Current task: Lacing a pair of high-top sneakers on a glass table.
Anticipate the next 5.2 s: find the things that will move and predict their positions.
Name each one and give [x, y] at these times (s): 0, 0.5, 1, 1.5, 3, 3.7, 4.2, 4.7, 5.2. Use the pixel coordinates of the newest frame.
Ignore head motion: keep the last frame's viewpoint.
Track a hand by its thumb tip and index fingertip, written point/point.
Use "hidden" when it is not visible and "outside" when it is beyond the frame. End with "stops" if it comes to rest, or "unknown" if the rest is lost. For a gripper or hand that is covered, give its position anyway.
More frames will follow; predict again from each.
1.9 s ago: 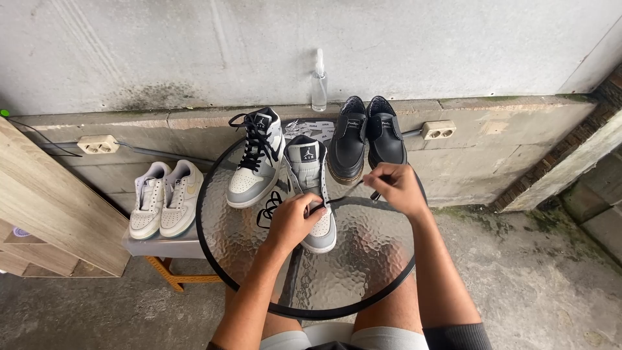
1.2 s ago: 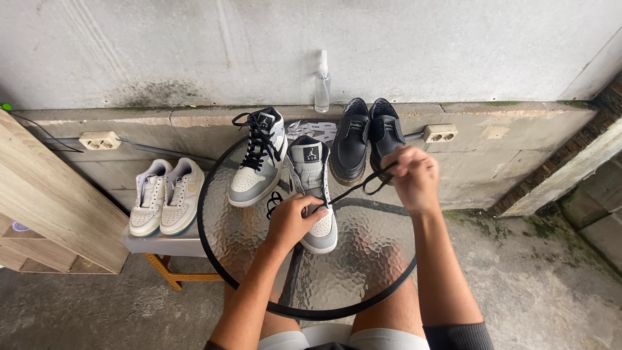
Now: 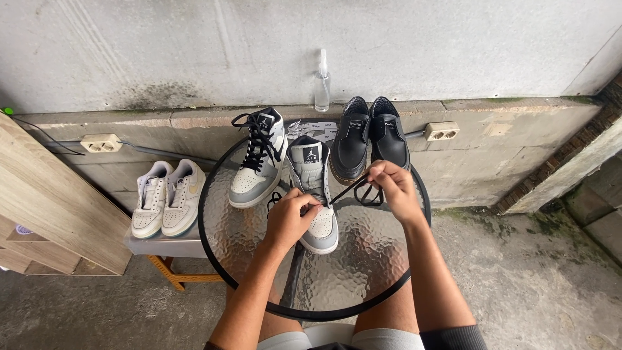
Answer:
black shoelace: [350, 189] [332, 219] [324, 220] [324, 220] [336, 233] [336, 242] [338, 244] stops
left hand: [317, 209]/[319, 205] [308, 189]/[316, 187] [285, 167]/[303, 153] [307, 166]/[321, 144] [306, 232]/[303, 238] [305, 209]/[299, 203] [298, 210]/[301, 205] [297, 208]/[300, 207] [280, 204]/[284, 206]
right hand: [374, 171]/[369, 181] [321, 202]/[320, 199] [304, 232]/[315, 229] [335, 178]/[308, 177] [319, 201]/[313, 189] [313, 204]/[307, 197] [310, 208]/[305, 204] stops

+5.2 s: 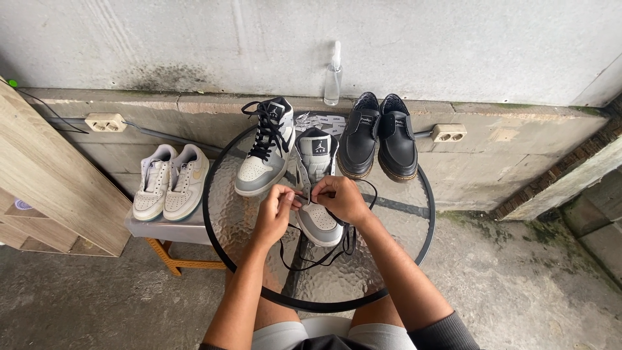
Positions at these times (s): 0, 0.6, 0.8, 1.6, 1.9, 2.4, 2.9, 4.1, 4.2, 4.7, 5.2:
black shoelace: [344, 240] [342, 236] [342, 236] [339, 220] [336, 219] [335, 219] [331, 211] [327, 206] [314, 198] [321, 204] [315, 197]
left hand: [288, 194]/[292, 196] [253, 171]/[254, 170] [306, 200]/[298, 194] [261, 182]/[262, 186] [264, 178]/[263, 181] [311, 204]/[306, 207] [279, 191]/[285, 198] [275, 174]/[273, 183] [275, 172]/[274, 180] [307, 188]/[301, 181] [309, 200]/[302, 202]

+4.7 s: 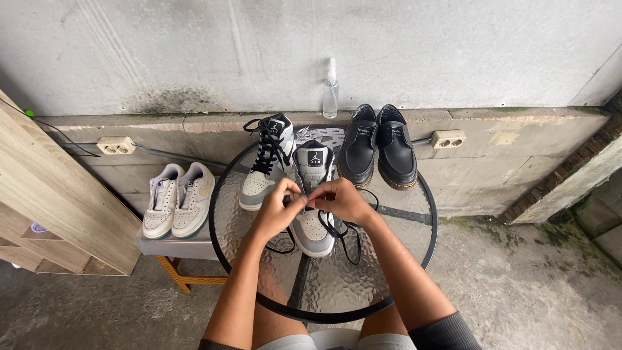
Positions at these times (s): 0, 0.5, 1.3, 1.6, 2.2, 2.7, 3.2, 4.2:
black shoelace: [321, 214] [315, 208] [310, 209] [313, 208] [310, 210] [310, 207] [307, 212] [315, 219]
left hand: [306, 200]/[300, 193] [309, 211]/[302, 214] [255, 205]/[255, 204] [309, 209]/[299, 212] [277, 205]/[281, 212] [299, 206]/[299, 208] [293, 207]/[293, 216] [287, 203]/[290, 211]
right hand: [310, 204]/[307, 201] [312, 212]/[310, 205] [320, 209]/[315, 206] [319, 209]/[313, 207] [320, 210]/[315, 207] [313, 209]/[308, 205] [310, 221]/[309, 207] [343, 212]/[345, 216]

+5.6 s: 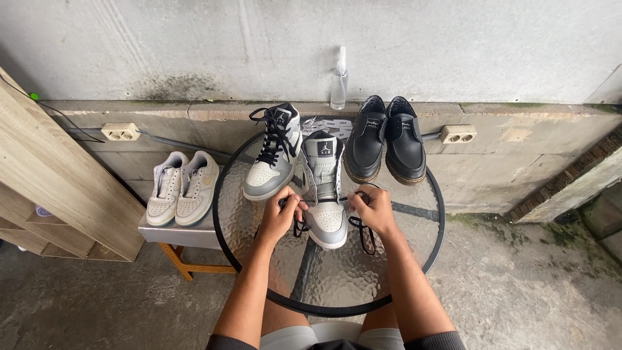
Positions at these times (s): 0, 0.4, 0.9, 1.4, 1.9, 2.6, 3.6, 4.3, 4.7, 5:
black shoelace: [327, 200] [326, 198] [327, 198] [328, 199] [327, 199] [328, 197] [329, 149] [332, 183] [329, 196] [330, 195]
left hand: [297, 196]/[299, 204] [312, 192]/[312, 199] [315, 195]/[311, 199] [313, 197]/[312, 204] [308, 193]/[306, 201] [294, 189]/[298, 197] [343, 62]/[355, 68] [346, 55]/[354, 53] [325, 173]/[314, 173] [334, 202]/[338, 183]
right hand: [349, 194]/[349, 207] [340, 192]/[343, 194] [343, 195]/[344, 200] [343, 197]/[342, 204] [352, 192]/[354, 197] [361, 184]/[358, 200] [373, 76]/[353, 92] [370, 92]/[370, 121] [353, 176]/[361, 181] [345, 202]/[344, 196]

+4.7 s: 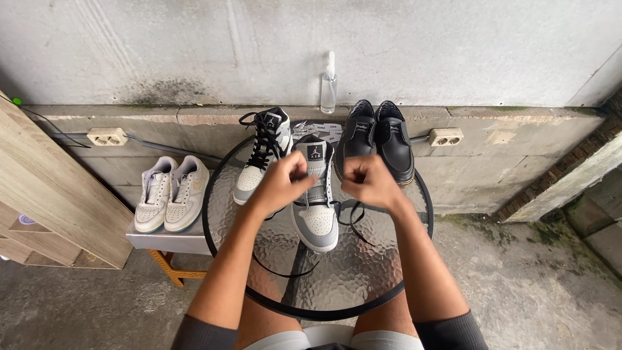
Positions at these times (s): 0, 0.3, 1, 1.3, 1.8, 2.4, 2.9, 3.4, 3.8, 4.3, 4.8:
left hand: [315, 180]/[304, 180] [325, 209]/[328, 189] [330, 210]/[330, 200] [316, 206]/[313, 197] [305, 207]/[300, 203] [304, 208]/[298, 203] [295, 210]/[289, 195] [306, 209]/[294, 213] [308, 208]/[302, 217] [320, 188]/[322, 203] [339, 136]/[346, 142]
right hand: [342, 183]/[351, 188] [335, 209]/[334, 203] [337, 201]/[336, 206] [338, 200]/[336, 207] [347, 199]/[341, 203] [373, 188]/[373, 195] [358, 192]/[351, 190] [330, 217]/[345, 223] [336, 209]/[343, 221] [331, 186]/[330, 203] [348, 131]/[339, 146]

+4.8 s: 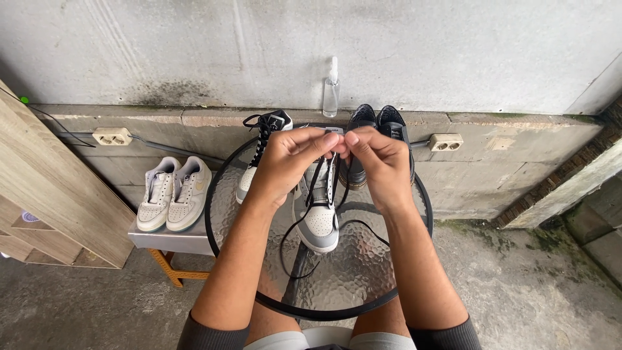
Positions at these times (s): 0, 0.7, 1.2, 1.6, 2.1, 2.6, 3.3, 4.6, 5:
black shoelace: [320, 194] [331, 145] [332, 131] [333, 131] [334, 128] [322, 199] [318, 205] stops
left hand: [341, 136]/[347, 142] [346, 60]/[358, 72] [349, 49]/[360, 57] [348, 53]/[358, 60] [338, 34]/[348, 44] [309, 112]/[315, 127] [306, 206]/[305, 205] [274, 189]/[272, 185] [314, 158]/[320, 155]
right hand: [349, 132]/[340, 146] [356, 65]/[349, 67] [360, 46]/[350, 51] [361, 38]/[349, 39] [366, 20]/[353, 32] [372, 94]/[364, 110] [322, 214]/[320, 204] [349, 170]/[339, 174] [343, 158]/[356, 176]

